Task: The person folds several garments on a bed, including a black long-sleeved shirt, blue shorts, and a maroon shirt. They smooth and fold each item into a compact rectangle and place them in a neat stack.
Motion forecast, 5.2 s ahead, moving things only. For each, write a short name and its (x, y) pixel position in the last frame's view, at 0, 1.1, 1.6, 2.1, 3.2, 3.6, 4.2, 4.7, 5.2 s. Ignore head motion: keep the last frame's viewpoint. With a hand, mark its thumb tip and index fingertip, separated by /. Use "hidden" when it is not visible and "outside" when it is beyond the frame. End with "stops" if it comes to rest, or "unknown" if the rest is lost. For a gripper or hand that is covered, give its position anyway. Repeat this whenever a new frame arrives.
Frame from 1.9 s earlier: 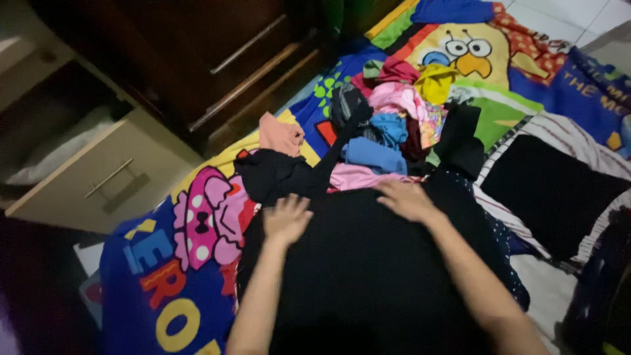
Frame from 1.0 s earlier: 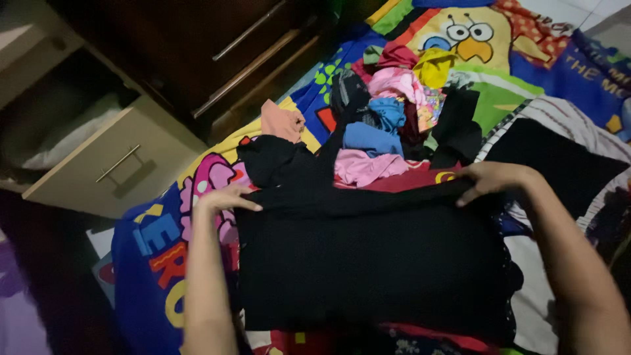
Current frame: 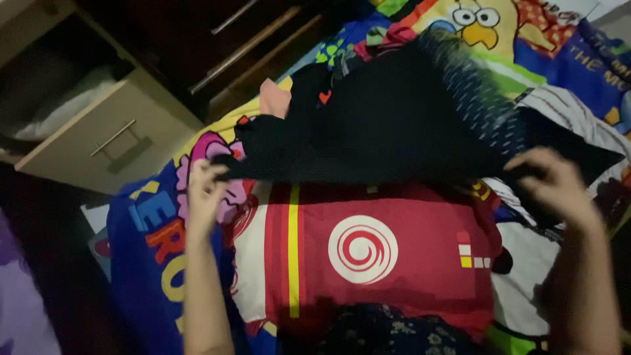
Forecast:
black long-sleeved shirt: (370, 123) (372, 192) (365, 184) (358, 190) (367, 195) (369, 191) (378, 196) (373, 214) (366, 216)
left hand: (223, 185)/(226, 171) (241, 252)/(243, 250) (288, 195)/(266, 192) (283, 199)/(284, 201) (274, 211)/(251, 218) (270, 225)/(254, 232) (252, 223)/(250, 226) (253, 223)/(242, 218) (284, 176)/(274, 175)
right hand: (526, 188)/(512, 168) (524, 276)/(501, 264) (361, 225)/(357, 206) (416, 194)/(423, 173) (474, 201)/(496, 202) (480, 207)/(494, 209) (523, 208)/(526, 213) (496, 213)/(511, 200) (432, 147)/(437, 128)

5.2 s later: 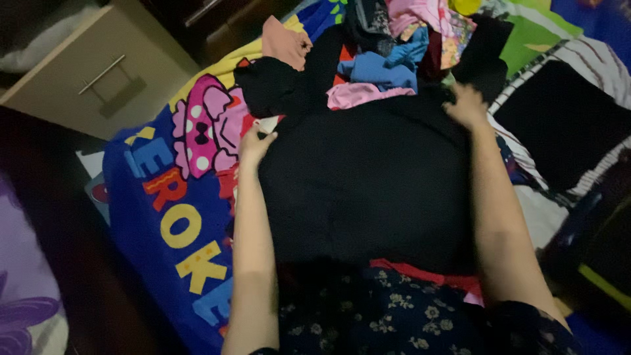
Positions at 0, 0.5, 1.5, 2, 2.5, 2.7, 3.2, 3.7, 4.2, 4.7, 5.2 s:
black long-sleeved shirt: (365, 179) (361, 177) (373, 179) (366, 174) (368, 169) (365, 166) (367, 163) (373, 164) (370, 160) (377, 141) (384, 144)
left hand: (277, 133)/(266, 131) (220, 116)/(219, 123) (335, 155)/(330, 131) (318, 154)/(299, 133) (292, 168)/(277, 145) (296, 167)/(273, 145) (335, 209)/(320, 175) (337, 199)/(332, 196) (192, 131)/(184, 133) (234, 74)/(190, 44) (288, 156)/(279, 157)
right hand: (443, 105)/(452, 84) (493, 75)/(493, 73) (365, 161)/(363, 136) (385, 146)/(389, 132) (438, 158)/(455, 131) (437, 158)/(453, 134) (398, 194)/(406, 165) (396, 251)/(396, 213) (447, 235)/(441, 217) (510, 161)/(511, 156) (547, 171)/(549, 164)

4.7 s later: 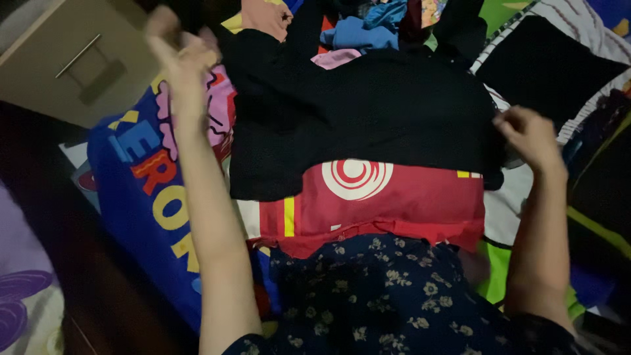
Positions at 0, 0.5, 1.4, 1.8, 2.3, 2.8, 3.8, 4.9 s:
black long-sleeved shirt: (363, 113) (371, 118) (375, 112) (375, 101) (376, 108) (373, 122) (360, 135) (373, 130)
left hand: (207, 49)/(156, 18) (274, 137)/(265, 139) (252, 163)/(242, 160) (224, 107)/(220, 97) (213, 134)/(202, 118) (223, 156)/(215, 142) (361, 175)/(355, 141) (419, 180)/(428, 149)
right hand: (498, 127)/(498, 122) (534, 133)/(536, 127) (550, 123)/(558, 118) (555, 62)/(543, 58) (535, 106)/(558, 75) (536, 128)/(549, 112) (473, 123)/(475, 121) (419, 151)/(422, 131)

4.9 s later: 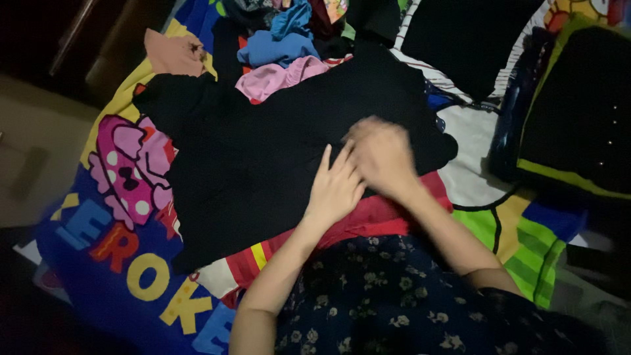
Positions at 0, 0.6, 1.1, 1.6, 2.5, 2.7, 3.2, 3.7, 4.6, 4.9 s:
black long-sleeved shirt: (306, 148) (305, 150) (306, 145) (291, 154) (291, 167) (294, 165) (286, 162) (295, 163) (282, 164) (283, 165)
left hand: (366, 184)/(365, 151) (369, 183)/(351, 142) (376, 194)/(365, 149) (339, 198)/(323, 158) (229, 217)/(193, 206) (229, 217)/(193, 206) (228, 217)/(189, 206) (200, 201)/(174, 192) (198, 225)/(193, 226) (204, 241)/(204, 236)
right hand: (357, 155)/(353, 134) (461, 139)/(446, 147) (456, 128)/(454, 132) (358, 139)/(359, 122) (197, 152)/(198, 137) (193, 157)/(197, 141) (288, 47)/(290, 29) (317, 98)/(310, 93) (367, 93)/(363, 88) (389, 129)/(382, 125)

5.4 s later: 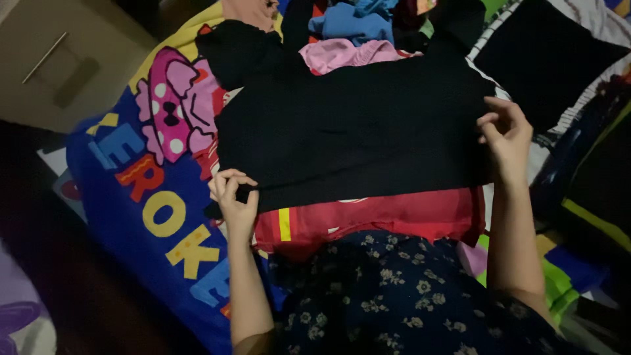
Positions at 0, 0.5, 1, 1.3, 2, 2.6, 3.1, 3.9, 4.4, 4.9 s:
left hand: (257, 191)/(255, 186) (250, 187)/(252, 183) (272, 176)/(261, 188) (298, 171)/(283, 167) (350, 124)/(349, 123) (360, 171)/(364, 146) (292, 184)/(278, 154) (239, 175)/(240, 181) (243, 180)/(228, 181) (235, 192)/(236, 187)
right hand: (483, 121)/(486, 99) (501, 117)/(504, 107) (482, 141)/(487, 139) (482, 134)/(483, 137) (491, 124)/(489, 128) (457, 126)/(479, 109) (398, 141)/(403, 115) (314, 116)/(321, 118) (307, 125)/(316, 119) (296, 196)/(303, 190)

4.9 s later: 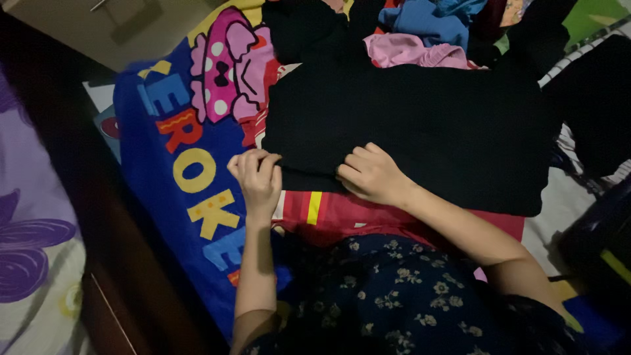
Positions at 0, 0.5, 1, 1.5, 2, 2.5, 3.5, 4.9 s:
black long-sleeved shirt: (399, 133) (404, 129) (402, 129) (399, 128) (396, 135) (390, 139) (409, 134) (413, 139)
left hand: (276, 161)/(279, 156) (345, 154)/(342, 136) (385, 173)/(383, 130) (383, 167)/(379, 125) (323, 51)/(296, 49) (325, 60)/(313, 61) (296, 16)/(297, 11) (274, 108)/(273, 102)
right hand: (336, 179)/(344, 175) (422, 151)/(422, 136) (479, 149)/(494, 122) (481, 128)/(495, 99) (506, 62)/(515, 48) (514, 68)/(514, 63) (571, 61)/(569, 55) (600, 163)/(583, 150)

